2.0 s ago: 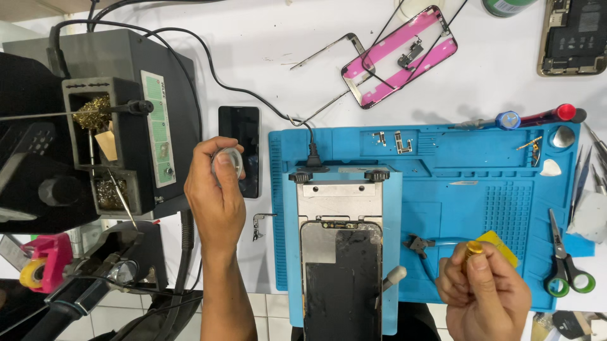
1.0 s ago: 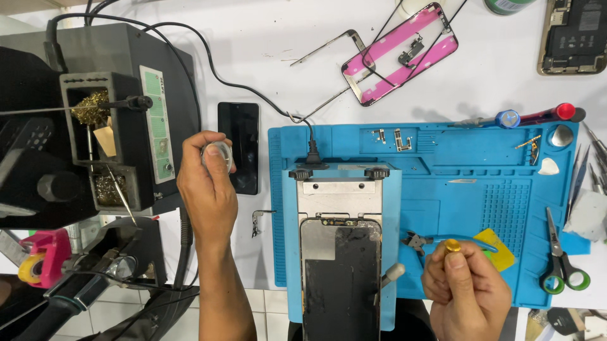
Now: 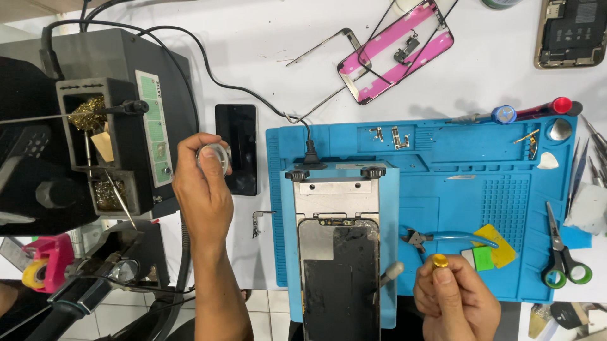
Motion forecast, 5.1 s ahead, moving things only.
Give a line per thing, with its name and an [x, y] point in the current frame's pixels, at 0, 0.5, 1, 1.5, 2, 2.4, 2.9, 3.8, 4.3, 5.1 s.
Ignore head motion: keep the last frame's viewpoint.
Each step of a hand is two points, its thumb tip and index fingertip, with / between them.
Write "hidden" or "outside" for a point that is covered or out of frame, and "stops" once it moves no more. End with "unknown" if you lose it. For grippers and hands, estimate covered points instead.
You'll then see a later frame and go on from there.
small clear wire spool: [214, 158] [216, 161] [214, 164] [218, 167] [209, 167] [225, 171] [217, 175] [195, 178] [208, 177] [209, 175]
gold-capped wire handle: [439, 260] [430, 276] [428, 281] [428, 288] [423, 284] [435, 299] [464, 279] [436, 259] [449, 265] [447, 278]
left hand: [205, 150]/[218, 143] [206, 152]/[219, 146] [203, 155]/[217, 148] [208, 159]/[223, 152] [198, 159]/[213, 152] [216, 164]/[230, 156] [207, 168]/[222, 161] [183, 170]/[200, 161] [197, 169]/[214, 158] [200, 166]/[215, 159]
right hand: [440, 265]/[422, 270] [428, 280]/[413, 281] [426, 284]/[409, 288] [426, 291]/[412, 290] [422, 290]/[406, 291] [433, 304]/[418, 305] [464, 283]/[452, 278] [439, 268]/[426, 266] [449, 274]/[434, 273] [447, 284]/[435, 287]

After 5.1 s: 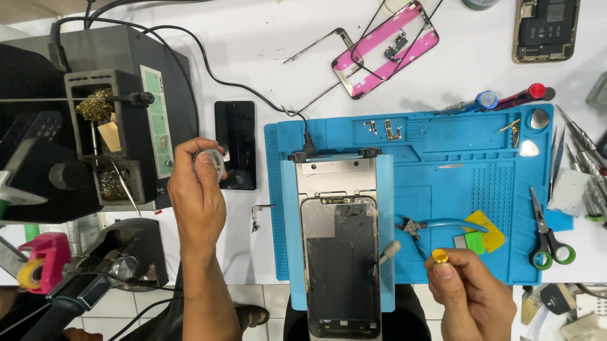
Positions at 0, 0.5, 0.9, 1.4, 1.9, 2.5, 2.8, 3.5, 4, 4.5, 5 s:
small clear wire spool: [210, 164] [212, 161] [213, 161] [220, 160] [226, 162] [235, 164] [242, 165] [244, 165] [240, 170] [235, 168] [237, 154]
gold-capped wire handle: [440, 256] [424, 262] [418, 265] [419, 275] [421, 284] [421, 291] [421, 300] [435, 304] [448, 297] [455, 292] [452, 290]
left hand: [201, 154]/[215, 149] [202, 152]/[216, 146] [206, 151]/[217, 146] [212, 152]/[225, 146] [220, 153]/[233, 147] [229, 157]/[243, 150] [236, 157]/[250, 148] [239, 160]/[254, 149] [232, 167]/[248, 154] [227, 167]/[242, 151] [229, 151]/[245, 137]
right hand: [441, 260]/[430, 266] [424, 265]/[416, 267] [416, 268]/[408, 269] [418, 274]/[410, 279] [420, 283]/[411, 287] [417, 293]/[411, 295] [418, 301]/[413, 305] [432, 311]/[425, 304] [445, 301]/[436, 302] [451, 299]/[446, 292] [448, 298]/[440, 294]

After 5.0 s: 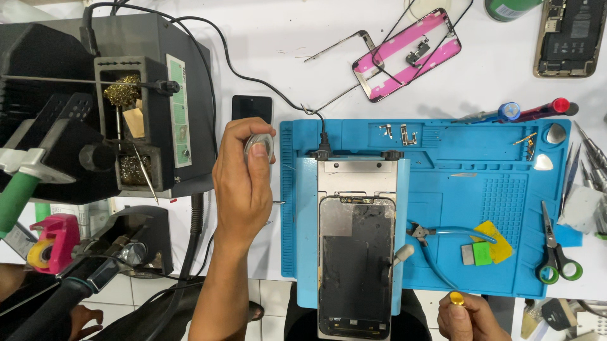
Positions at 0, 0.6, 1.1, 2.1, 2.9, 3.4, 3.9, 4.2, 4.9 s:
small clear wire spool: [260, 148] [259, 155] [251, 158] [222, 153] [236, 155] [253, 156] [272, 157] [271, 156] [249, 143]
gold-capped wire handle: [457, 298] [458, 297] [458, 292] [434, 266] [436, 282] [437, 300] [441, 314] [448, 313] [447, 294]
left hand: [253, 144]/[268, 131] [253, 152]/[267, 140] [244, 155]/[260, 143] [214, 147]/[229, 138] [230, 148]/[245, 139] [248, 150]/[263, 141] [267, 153]/[282, 143] [267, 152]/[282, 142] [243, 138]/[258, 129]
right hand: [453, 306]/[444, 301] [454, 303]/[445, 300] [458, 291]/[447, 295] [436, 270]/[422, 276] [437, 286]/[424, 292] [438, 302]/[425, 306] [439, 316]/[428, 320] [444, 315]/[434, 318] [446, 294]/[434, 300]

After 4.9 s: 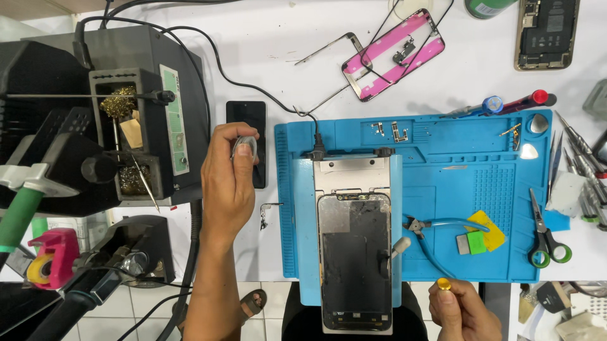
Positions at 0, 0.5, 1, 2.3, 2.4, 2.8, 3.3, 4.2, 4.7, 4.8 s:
small clear wire spool: [246, 149] [225, 144] [226, 140] [261, 147] [264, 147] [275, 151] [284, 158] [273, 154] stops
gold-capped wire handle: [444, 284] [429, 273] [419, 273] [422, 305] [422, 306] [417, 316] [416, 326] [454, 310] [459, 306] [459, 304]
left hand: [239, 145]/[254, 135] [218, 139]/[232, 131] [218, 133]/[232, 126] [258, 141]/[271, 133] [261, 141]/[275, 134] [273, 145]/[286, 139] [282, 154]/[294, 145] [270, 155]/[283, 143] [268, 152]/[280, 140] [267, 151]/[280, 139]
right hand: [443, 284]/[432, 291] [430, 273]/[418, 281] [420, 277]/[410, 281] [420, 305]/[412, 308] [422, 308]/[411, 312] [416, 333]/[411, 318] [414, 337]/[407, 327] [449, 315]/[438, 323] [454, 311]/[443, 314] [455, 311]/[446, 311]

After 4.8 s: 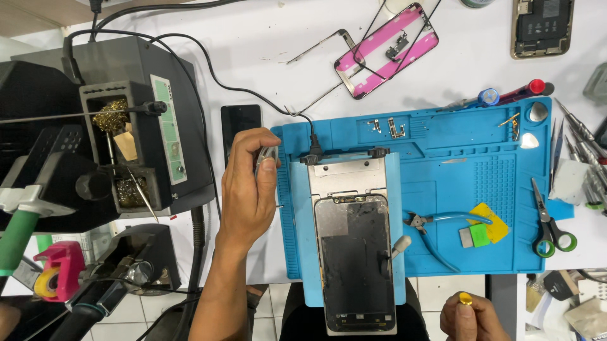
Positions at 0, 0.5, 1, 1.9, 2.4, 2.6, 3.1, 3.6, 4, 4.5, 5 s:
small clear wire spool: [268, 157] [262, 156] [252, 152] [232, 147] [221, 140] [215, 140] [224, 144] [233, 142] [243, 144] [251, 148] [258, 151]
gold-capped wire handle: [466, 298] [463, 295] [457, 291] [444, 277] [430, 269] [423, 266] [424, 271] [422, 281] [423, 290] [426, 298] [425, 306]
left hand: [263, 158]/[277, 145] [259, 157]/[270, 142] [248, 154]/[260, 141] [227, 145]/[238, 133] [215, 137]/[226, 126] [208, 137]/[220, 125] [217, 138]/[229, 127] [227, 137]/[241, 126] [238, 140]/[250, 129] [246, 145]/[259, 135] [254, 148]/[266, 138]
right hand: [462, 306]/[454, 305] [461, 297]/[449, 300] [454, 293]/[443, 299] [441, 279]/[430, 284] [431, 270]/[418, 274] [425, 269]/[412, 272] [424, 273]/[413, 277] [424, 283]/[414, 285] [423, 293]/[413, 296] [425, 299]/[414, 305] [424, 306]/[415, 314]

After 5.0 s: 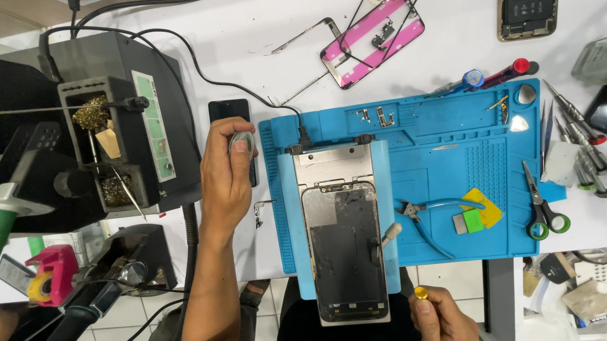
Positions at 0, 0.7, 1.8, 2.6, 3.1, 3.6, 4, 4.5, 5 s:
small clear wire spool: [243, 144] [251, 151] [252, 150] [246, 146] [243, 143] [244, 139] [240, 137] [233, 137] [224, 137]
gold-capped wire handle: [421, 294] [422, 302] [434, 299] [442, 288] [441, 286] [442, 287] [441, 285] [438, 279] [435, 274]
left hand: [238, 141]/[250, 130] [245, 149]/[259, 138] [247, 151]/[262, 138] [242, 149]/[254, 133] [237, 146]/[251, 130] [241, 142]/[252, 126] [237, 137]/[249, 124] [228, 136]/[240, 123] [219, 138]/[230, 125]
right hand: [420, 294]/[411, 303] [422, 319]/[412, 309] [432, 307]/[423, 304] [438, 293]/[430, 295] [439, 291]/[429, 294] [439, 293]/[428, 294] [437, 290]/[428, 291] [435, 283]/[425, 293] [434, 275]/[422, 287]

